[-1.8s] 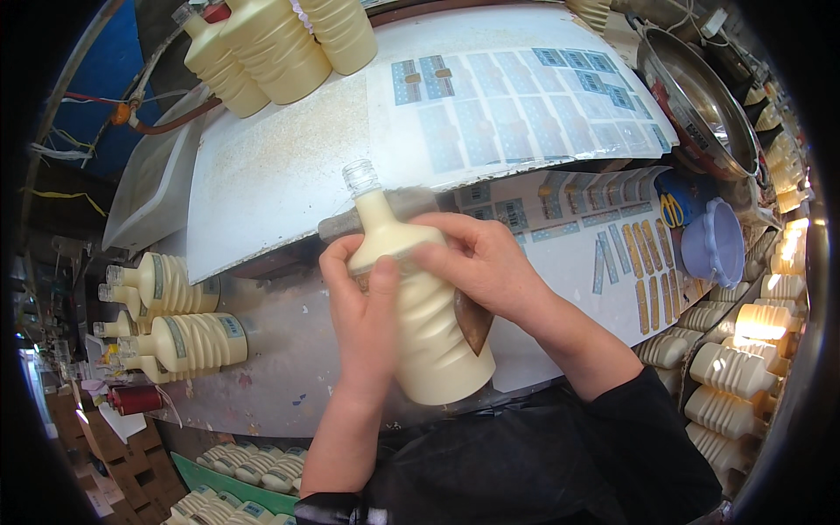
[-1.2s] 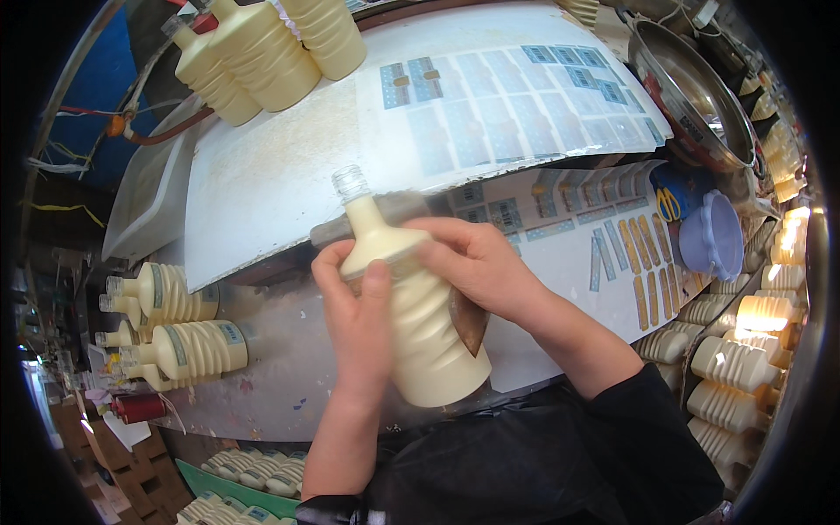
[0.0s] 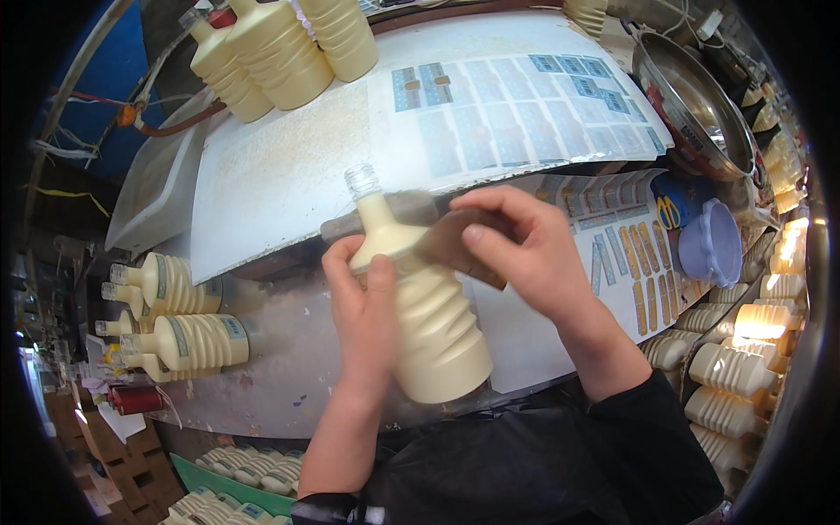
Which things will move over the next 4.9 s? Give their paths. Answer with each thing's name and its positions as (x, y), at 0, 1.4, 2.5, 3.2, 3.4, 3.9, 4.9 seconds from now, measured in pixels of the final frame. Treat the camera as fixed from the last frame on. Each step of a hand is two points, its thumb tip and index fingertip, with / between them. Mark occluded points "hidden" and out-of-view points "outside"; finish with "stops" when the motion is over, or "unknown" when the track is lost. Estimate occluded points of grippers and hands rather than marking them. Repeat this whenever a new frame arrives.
brown scraper card: (462, 247) (468, 323) (475, 320) (480, 318) (477, 319) (466, 326) (370, 290)
gold label strip: (402, 265) (402, 264) (406, 268) (413, 267) (410, 266) (401, 267) (381, 272)
left hand: (373, 255)/(367, 241) (367, 259)/(366, 248) (329, 277)/(360, 251) (362, 259)/(375, 251) (373, 260)/(376, 248) (370, 260)/(368, 250) (344, 272)/(363, 255)
right hand: (471, 228)/(453, 209) (411, 266)/(431, 228) (418, 264)/(433, 231) (428, 261)/(437, 228) (423, 262)/(435, 231) (414, 269)/(434, 231) (403, 331)/(371, 311)

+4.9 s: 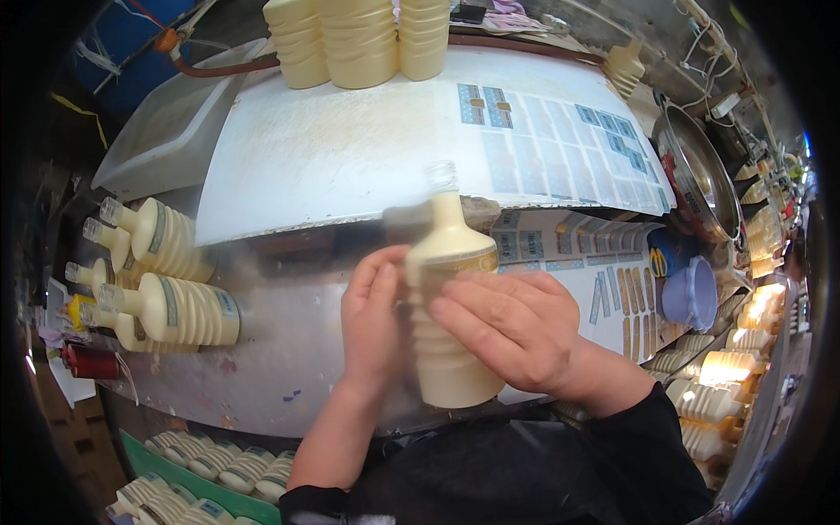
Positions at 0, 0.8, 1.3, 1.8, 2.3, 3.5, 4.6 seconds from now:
brown scraper card: (440, 282) (539, 318) (512, 360) (499, 339) (511, 325) (513, 328) (522, 321)
gold label strip: (455, 266) (458, 265) (438, 271) (442, 266) (445, 264) (445, 270) (451, 269)
left hand: (387, 263)/(406, 249) (461, 296)/(407, 244) (425, 290)/(405, 240) (417, 257)/(404, 236) (424, 254)/(403, 241) (437, 266)/(412, 234) (444, 271)/(411, 235)
right hand: (462, 328)/(445, 302) (520, 257)/(502, 249) (486, 293)/(478, 256) (455, 270)/(467, 249) (478, 251)/(461, 241) (477, 254)/(460, 245) (494, 253)/(475, 240)

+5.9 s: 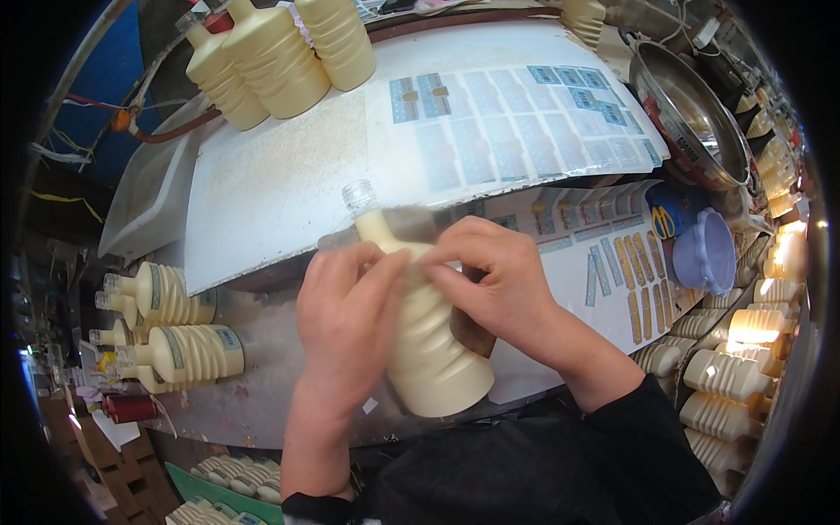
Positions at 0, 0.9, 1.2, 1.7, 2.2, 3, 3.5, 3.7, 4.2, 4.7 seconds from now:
brown scraper card: (472, 331) (472, 249) (468, 255) (504, 298) hidden hidden (634, 269) (498, 347) (476, 327) (467, 335)
gold label strip: hidden hidden hidden hidden hidden hidden (549, 209) (384, 302) (398, 280) (396, 279)
left hand: (393, 286)/(400, 255) (395, 278)/(400, 251) (395, 280)/(404, 250) (397, 279)/(403, 260) (331, 295)/(337, 265) (403, 330)/(341, 274) (406, 327)/(333, 275) (403, 323)/(328, 266) (359, 271)/(367, 258) (355, 274)/(365, 258)
right hand: (434, 269)/(431, 261) (483, 229)/(476, 211) (476, 237)/(468, 216) (467, 252)/(457, 251) (396, 334)/(404, 325) (700, 145)/(708, 149) (584, 197)/(582, 202) (432, 270)/(433, 275) (428, 261)/(437, 267) (421, 265)/(434, 246)

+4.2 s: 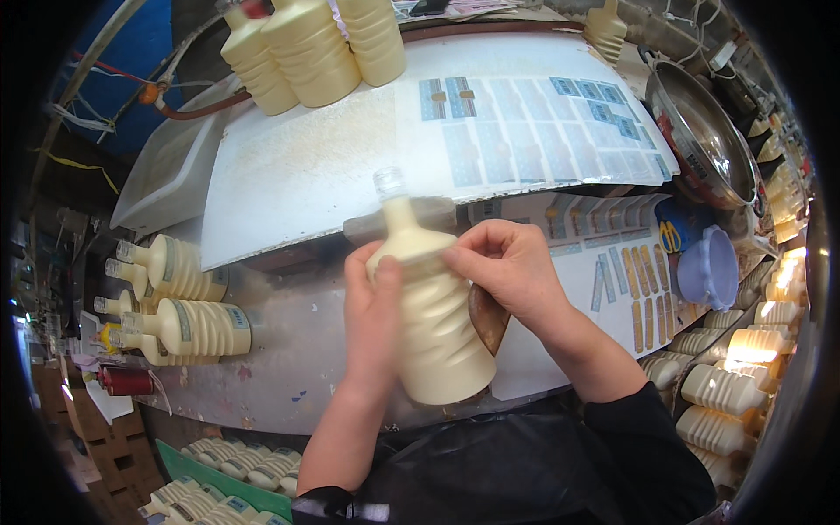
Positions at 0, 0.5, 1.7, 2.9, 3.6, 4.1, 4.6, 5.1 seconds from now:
left hand: (379, 255)/(386, 245) (375, 258)/(383, 245) (395, 271)/(371, 250) stops
right hand: (446, 250)/(454, 258) (439, 254)/(451, 239) (443, 237)/(436, 232) (435, 255)/(437, 241) (437, 251)/(436, 241) (442, 252)/(433, 240) (444, 244)/(436, 231) (458, 231)/(439, 236)

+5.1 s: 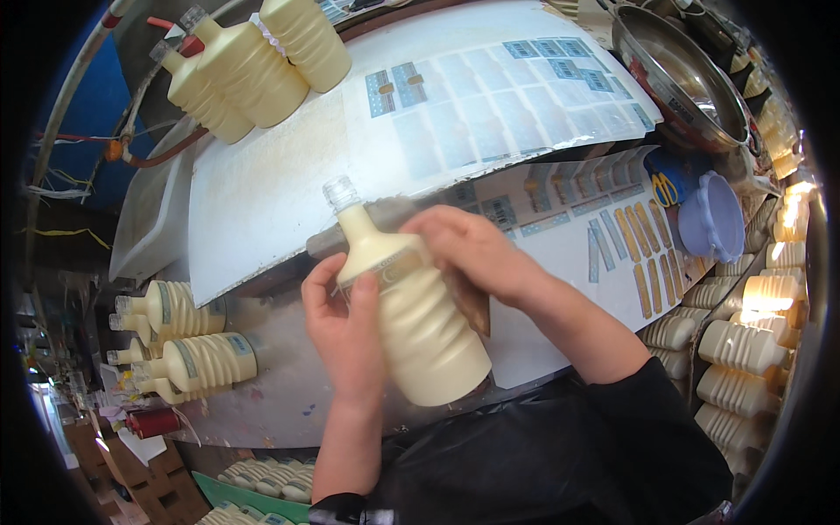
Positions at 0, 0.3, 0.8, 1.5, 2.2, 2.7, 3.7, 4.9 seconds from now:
brown scraper card: (471, 299) (408, 252) (496, 255) (476, 305) (475, 306) (482, 300) (479, 332) (474, 308)
gold label strip: (390, 270) (379, 278) (389, 271) (397, 273) (400, 273) (409, 269) (383, 283) (395, 268)
left hand: (367, 275)/(342, 258) (357, 272)/(343, 253) (330, 285)/(349, 260) (359, 273)/(363, 259) (349, 276)/(364, 259) (384, 308)/(361, 263) (364, 309)/(362, 264) (346, 270)/(367, 255)
right hand: (425, 228)/(410, 235) (422, 241)/(418, 209) (471, 209)/(456, 210) (421, 252)/(419, 236) (419, 255)/(418, 235) (432, 245)/(427, 228) (435, 270)/(416, 247) (423, 244)/(412, 238)

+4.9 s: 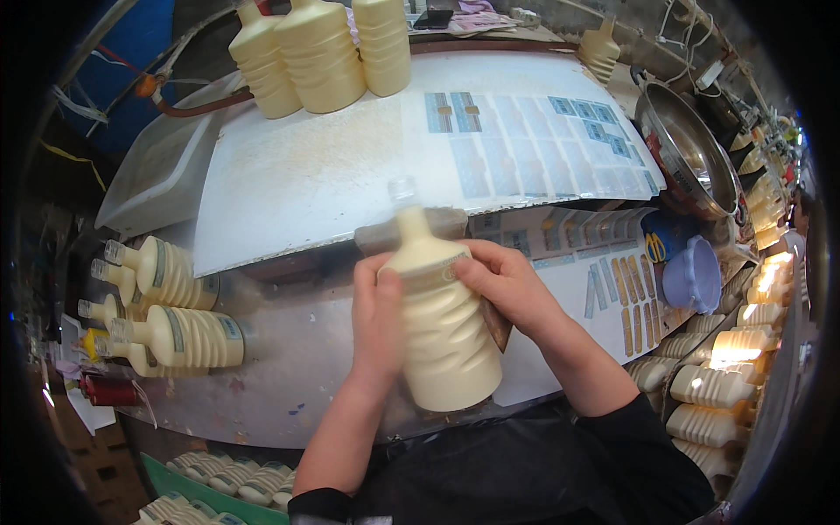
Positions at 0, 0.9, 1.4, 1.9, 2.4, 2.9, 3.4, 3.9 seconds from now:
brown scraper card: (496, 323) (458, 280) (418, 292) (413, 281) (408, 268) (441, 232) (469, 222) (440, 232)
gold label strip: (427, 276) (427, 277) (440, 273) (447, 273) (422, 281) (433, 276) (431, 275) (419, 278)
left hand: (380, 269)/(396, 260) (398, 291)/(400, 260) (448, 311)/(393, 265) (460, 312)/(394, 265) (460, 315)/(394, 267) (450, 314)/(395, 267) (391, 274)/(394, 263) (450, 336)/(390, 273)
right hand: (463, 257)/(444, 251) (479, 293)/(479, 275) (452, 328)/(428, 307) (433, 345)/(403, 324) (430, 277)/(418, 249) (449, 225)/(438, 189) (478, 215)/(474, 182) (449, 230)/(444, 191)

